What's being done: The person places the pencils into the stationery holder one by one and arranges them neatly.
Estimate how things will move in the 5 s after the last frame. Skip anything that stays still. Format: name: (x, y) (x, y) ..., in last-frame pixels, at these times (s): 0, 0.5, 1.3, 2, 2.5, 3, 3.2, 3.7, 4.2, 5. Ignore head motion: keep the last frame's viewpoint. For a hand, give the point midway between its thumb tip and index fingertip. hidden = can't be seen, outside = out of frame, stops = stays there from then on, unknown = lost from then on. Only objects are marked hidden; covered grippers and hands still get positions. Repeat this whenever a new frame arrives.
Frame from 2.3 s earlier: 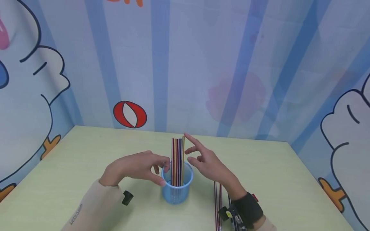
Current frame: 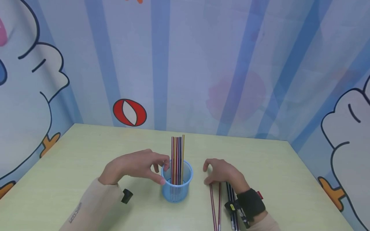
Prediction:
red striped pencil: (213, 208) (211, 207) (212, 201) (209, 182) (209, 165) (209, 158) (203, 154) (192, 165) (191, 163) (184, 164)
right hand: (204, 172) (200, 172) (204, 163) (212, 146) (222, 134) (224, 129) (222, 128) (201, 137) (197, 137) (185, 143)

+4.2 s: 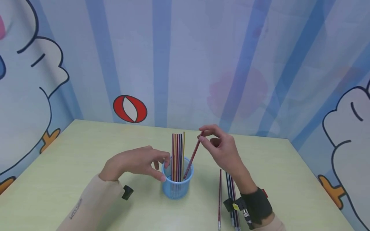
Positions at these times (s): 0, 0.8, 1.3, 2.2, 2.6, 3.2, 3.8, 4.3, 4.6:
red striped pencil: (191, 160) (185, 161) stops
red striped pencil: (220, 199) (220, 199) (220, 199) (220, 199) (220, 199) (220, 199) (219, 200) (216, 193) (213, 177)
right hand: (198, 134) (186, 141) (186, 141) (211, 151) (214, 156) (213, 165) (210, 165) (206, 159) (211, 146)

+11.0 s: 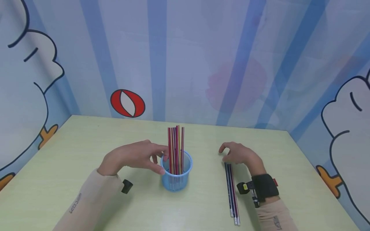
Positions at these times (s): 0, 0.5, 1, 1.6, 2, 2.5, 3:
dark blue striped pencil: (228, 188) (225, 188) (222, 188) (220, 174) (219, 164) (218, 150) (213, 138)
right hand: (218, 153) (211, 156) (206, 154) (208, 142) (212, 135) (222, 124) (227, 116)

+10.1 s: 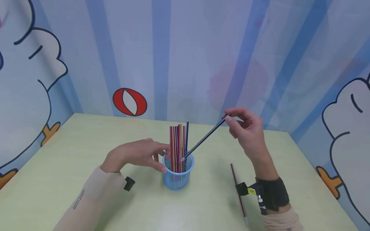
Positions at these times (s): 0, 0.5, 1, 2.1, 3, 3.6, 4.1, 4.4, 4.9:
dark blue striped pencil: (205, 137) (191, 151) (183, 159) (176, 155) stops
right hand: (222, 117) (200, 126) (189, 133) (189, 133) (215, 133) (219, 148) (221, 156) (218, 158) (222, 157)

